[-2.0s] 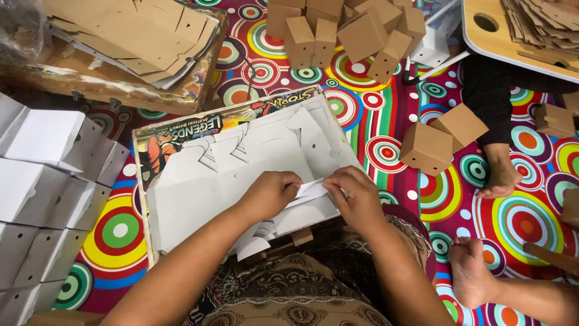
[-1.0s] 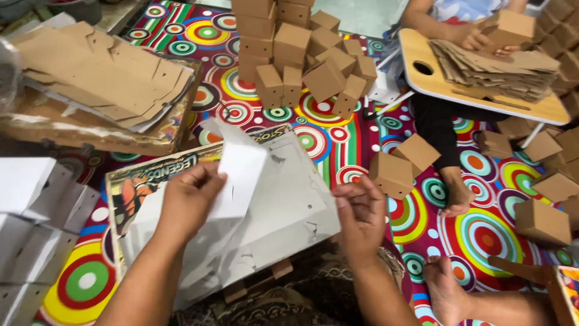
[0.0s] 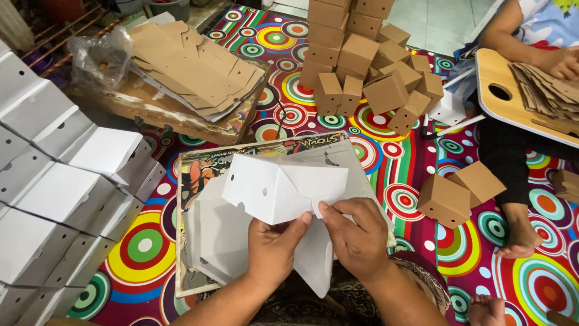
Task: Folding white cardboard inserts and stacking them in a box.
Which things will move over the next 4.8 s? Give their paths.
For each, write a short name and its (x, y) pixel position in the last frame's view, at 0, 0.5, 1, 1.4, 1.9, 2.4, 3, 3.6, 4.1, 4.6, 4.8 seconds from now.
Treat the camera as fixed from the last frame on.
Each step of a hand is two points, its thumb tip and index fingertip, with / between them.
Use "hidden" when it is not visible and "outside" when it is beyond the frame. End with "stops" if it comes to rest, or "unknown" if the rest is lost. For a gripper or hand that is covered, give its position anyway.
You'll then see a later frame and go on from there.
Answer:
white cardboard folding box: (288, 195) (330, 209) (322, 202) (313, 202) (307, 204) (314, 202) (328, 192) (341, 193) (332, 192) (327, 198) (325, 189)
left hand: (308, 217)/(304, 198) (313, 259)/(321, 230) (270, 243)/(287, 225) (266, 245)/(288, 224) (272, 240)/(283, 240) (278, 238)/(276, 244) (315, 224)/(303, 226) (325, 220)/(344, 214) (317, 210)/(316, 216) (326, 213)/(331, 208) (324, 206)/(330, 202)
right hand: (327, 213)/(322, 205) (345, 162)/(345, 166) (370, 169)/(358, 159) (452, 164)/(455, 135) (322, 258)/(318, 245) (344, 235)/(348, 211) (366, 259)/(351, 249) (357, 205)/(354, 203) (358, 201)/(355, 200) (335, 215)/(334, 211) (350, 205)/(342, 198)

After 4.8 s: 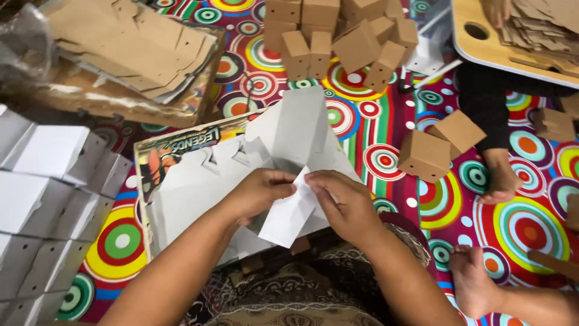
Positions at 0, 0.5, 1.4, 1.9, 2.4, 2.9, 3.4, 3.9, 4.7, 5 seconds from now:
white cardboard folding box: (291, 172) (256, 165) (242, 177) (253, 187) (280, 172) (287, 185) (293, 187) (294, 184) (284, 183) (284, 183)
left hand: (295, 189)/(302, 183) (249, 164)/(243, 155) (245, 164)/(240, 165) (273, 174)/(273, 179) (315, 195)/(307, 172) (230, 195)/(210, 162) (262, 176)/(267, 163) (263, 190)/(266, 168) (267, 207)/(240, 167) (251, 191)/(259, 165)
right hand: (317, 187)/(308, 181) (286, 201)/(287, 204) (304, 191)/(302, 196) (305, 189)/(303, 192) (318, 184)/(329, 185) (342, 196)/(358, 180) (329, 175)/(326, 165) (326, 182)/(327, 168) (315, 202)/(329, 167) (320, 195)/(315, 166)

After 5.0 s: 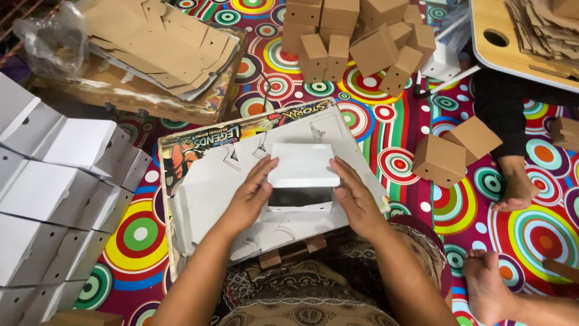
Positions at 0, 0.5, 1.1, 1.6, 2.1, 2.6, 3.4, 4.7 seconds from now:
white cardboard folding box: (302, 177) (303, 170) (299, 163) outside outside outside hidden hidden
white cardboard folding box: (226, 186) (226, 186) (226, 186) (226, 186) (226, 186) (226, 186) (270, 182) (270, 190)
left hand: (270, 182)/(277, 159) (282, 197)/(286, 177) (277, 190)/(267, 164) outside outside outside (304, 222)/(309, 212) (308, 223)/(312, 208)
right hand: (337, 189)/(332, 161) (330, 192)/(324, 178) (334, 191)/(330, 180) (332, 173)/(331, 158) (309, 189)/(308, 172) (312, 231)/(304, 202) (304, 211)/(307, 215) (325, 199)/(325, 203)

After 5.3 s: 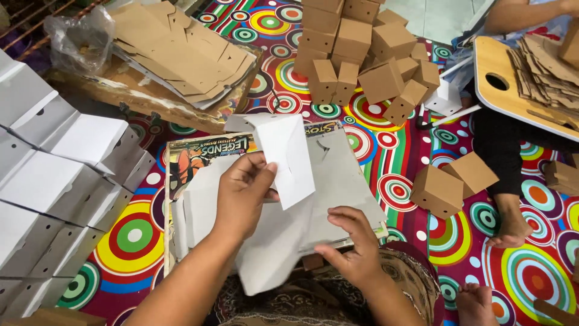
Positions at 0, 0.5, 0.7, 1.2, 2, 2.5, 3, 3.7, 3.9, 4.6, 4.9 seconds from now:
white cardboard folding box: (276, 186) (289, 194) (289, 205) (303, 221) (298, 193) (288, 188) (302, 188) (305, 219) (316, 197) (283, 202) (290, 188)
left hand: (272, 167)/(276, 160) (302, 215)/(295, 204) (314, 229)/(310, 209) (317, 289)/(333, 245) (247, 242)/(266, 221) unknown
right hand: (317, 248)/(331, 218) (329, 228)/(322, 221) (332, 222)/(328, 212) (344, 178)/(339, 174) (334, 237)/(330, 231) (292, 249)/(283, 228) (332, 240)/(323, 239) (348, 220)/(345, 215) (361, 207)/(363, 208) (331, 217)/(317, 210) (311, 230)/(323, 209)

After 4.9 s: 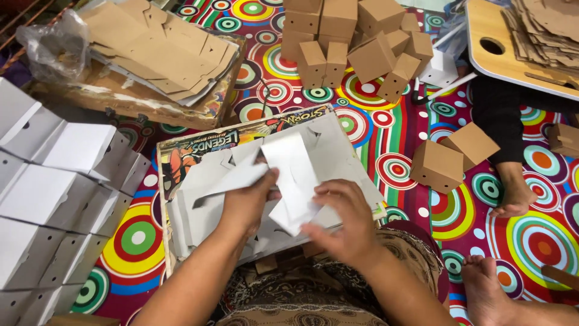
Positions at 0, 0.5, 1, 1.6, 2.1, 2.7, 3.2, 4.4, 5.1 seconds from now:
white cardboard folding box: (280, 181) (262, 174) (264, 178) (262, 197) (282, 181) (285, 195) (290, 193) (288, 190) (294, 191)
left hand: (274, 168)/(269, 158) (257, 164)/(251, 162) (273, 171)/(259, 178) (308, 205)/(304, 188) (339, 196)/(327, 176) (309, 220)/(312, 208) (258, 188)/(256, 171) (278, 214)/(271, 177) (273, 215)/(280, 195)
right hand: (303, 222)/(313, 200) (338, 204)/(338, 207) (313, 201)/(308, 202) (313, 197)/(310, 196) (323, 195)/(326, 186) (327, 196)/(333, 197) (331, 190)/(331, 176) (319, 219)/(326, 179) (320, 220)/(315, 204)

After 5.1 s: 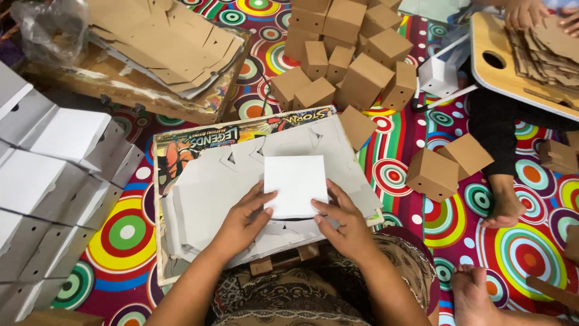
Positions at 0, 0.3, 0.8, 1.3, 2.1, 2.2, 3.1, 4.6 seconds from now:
white cardboard folding box: (295, 187) (288, 190) outside outside (14, 237) stops
white cardboard folding box: (231, 186) (231, 186) (231, 186) (231, 186) (258, 183) (262, 186) (283, 202) (274, 175)
left hand: (270, 212)/(278, 192) (269, 209)/(256, 184) (23, 232)/(8, 216) (8, 237)/outside (277, 241)/(277, 208) (299, 233)/(297, 205) (305, 199)/(305, 208) (285, 170)/(290, 161)
right hand: (317, 219)/(313, 202) (321, 215)/(318, 199) (329, 194)/(332, 170) (313, 208)/(314, 185) (316, 222)/(314, 221) (314, 217)/(315, 218) (348, 188)/(349, 190) (285, 223)/(280, 215)

